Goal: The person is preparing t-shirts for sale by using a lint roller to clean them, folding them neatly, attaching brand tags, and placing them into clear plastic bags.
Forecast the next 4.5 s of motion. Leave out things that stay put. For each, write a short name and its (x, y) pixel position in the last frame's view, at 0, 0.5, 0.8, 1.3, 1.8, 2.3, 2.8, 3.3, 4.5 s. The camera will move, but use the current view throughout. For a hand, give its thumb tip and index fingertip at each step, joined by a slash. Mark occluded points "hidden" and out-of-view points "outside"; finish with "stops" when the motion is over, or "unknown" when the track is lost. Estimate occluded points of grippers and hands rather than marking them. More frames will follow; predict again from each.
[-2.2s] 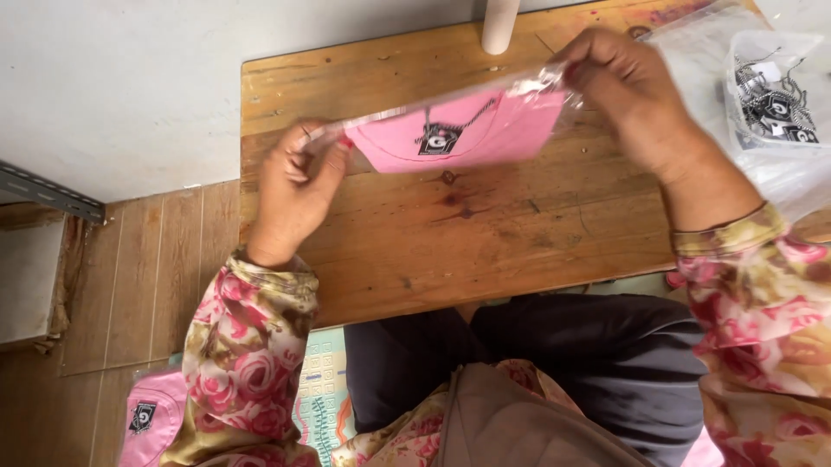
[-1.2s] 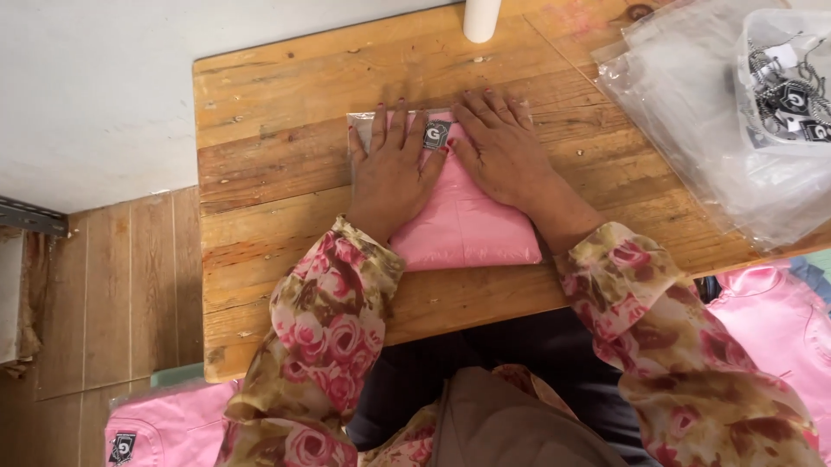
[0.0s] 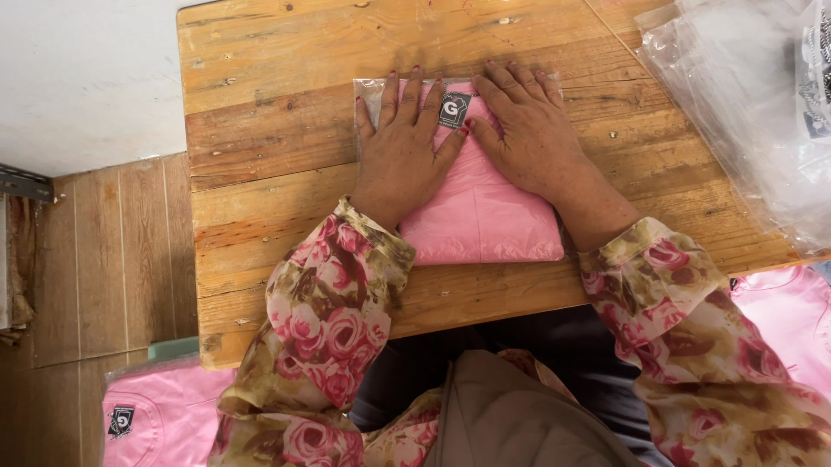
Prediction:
folded pink t-shirt in clear plastic bag: (470, 173) (471, 174) (469, 175) (477, 177) (477, 177) (471, 175) (464, 179) (458, 174) (111, 451)
left hand: (462, 133)/(435, 81) (459, 130)/(437, 76) (461, 140)/(442, 90) (569, 273)/(553, 307) (365, 261)/(374, 267) (442, 126)/(427, 82) (353, 99)/(346, 68) (370, 96)/(368, 93) outside
right hand: (474, 121)/(480, 73) (491, 102)/(513, 39) (514, 102)/(538, 38) (507, 109)/(530, 47) (507, 106)/(530, 44) (507, 110)/(521, 53) (571, 184)/(594, 163) (563, 247)/(562, 237) (189, 365)/(177, 365)

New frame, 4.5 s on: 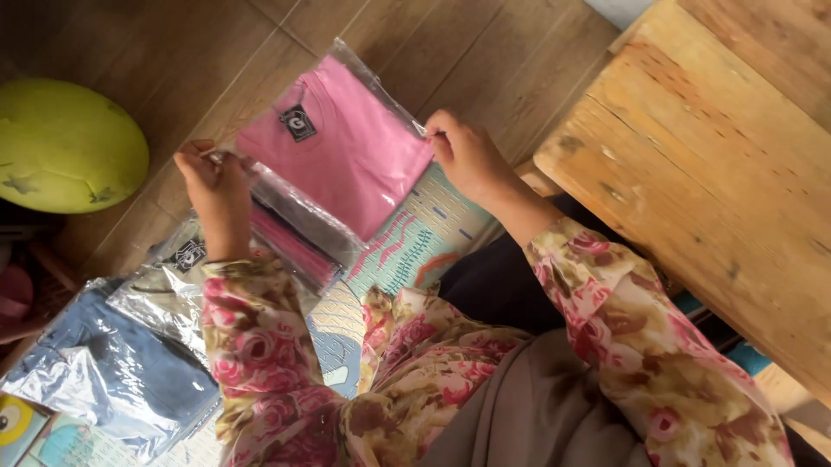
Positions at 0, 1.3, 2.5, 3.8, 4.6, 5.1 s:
folded pink t-shirt in clear plastic bag: (338, 149) (360, 156) hidden hidden hidden hidden
left hand: (229, 156)/(209, 143) (378, 139)/(357, 103) outside outside outside outside
right hand: (436, 144)/(430, 135) (423, 197)/(418, 148) outside outside outside outside

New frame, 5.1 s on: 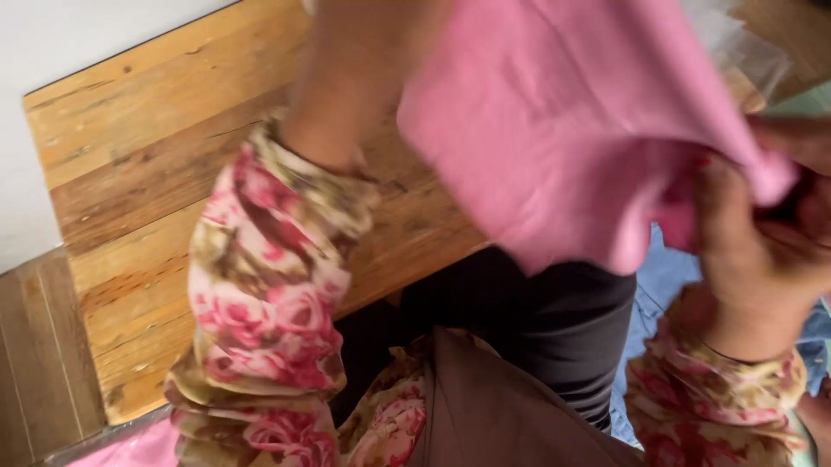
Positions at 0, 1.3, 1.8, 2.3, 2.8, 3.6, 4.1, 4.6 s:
loose pink t-shirt: (584, 130) (345, 165) (326, 170) (359, 180) (334, 158) (311, 146) (318, 152) (323, 151)
left hand: outside (359, 199)/(363, 192) (147, 212)/(133, 198) (242, 159)/(242, 160) (131, 82)/(139, 93) (197, 261)/(216, 257) (248, 211)/(230, 158) (253, 164)/(235, 120)
right hand: (721, 158)/(752, 131) (407, 166)/(394, 130) (425, 153)/(421, 133) (398, 63)/(387, 43) (411, 4)/(412, 0) (416, 176)/(412, 124) (423, 172)/(415, 117) (424, 171)/(418, 117)

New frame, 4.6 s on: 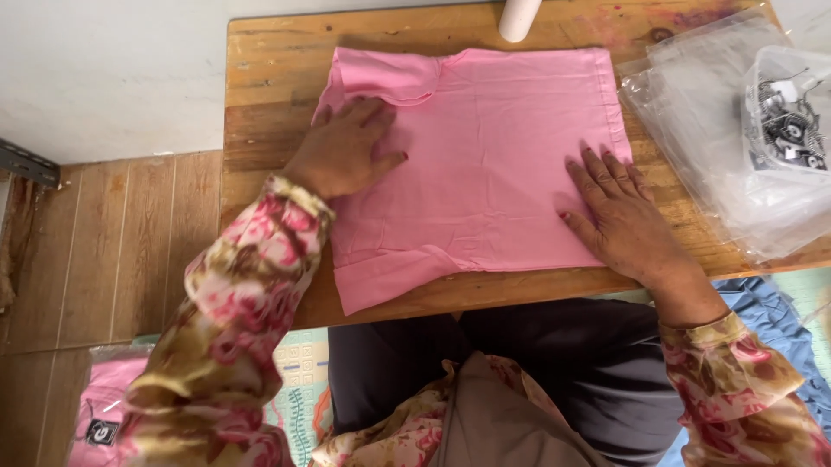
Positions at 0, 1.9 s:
left hand: (405, 153)/(396, 106) (374, 119)/(341, 72)
right hand: (566, 213)/(572, 160) outside/(554, 17)

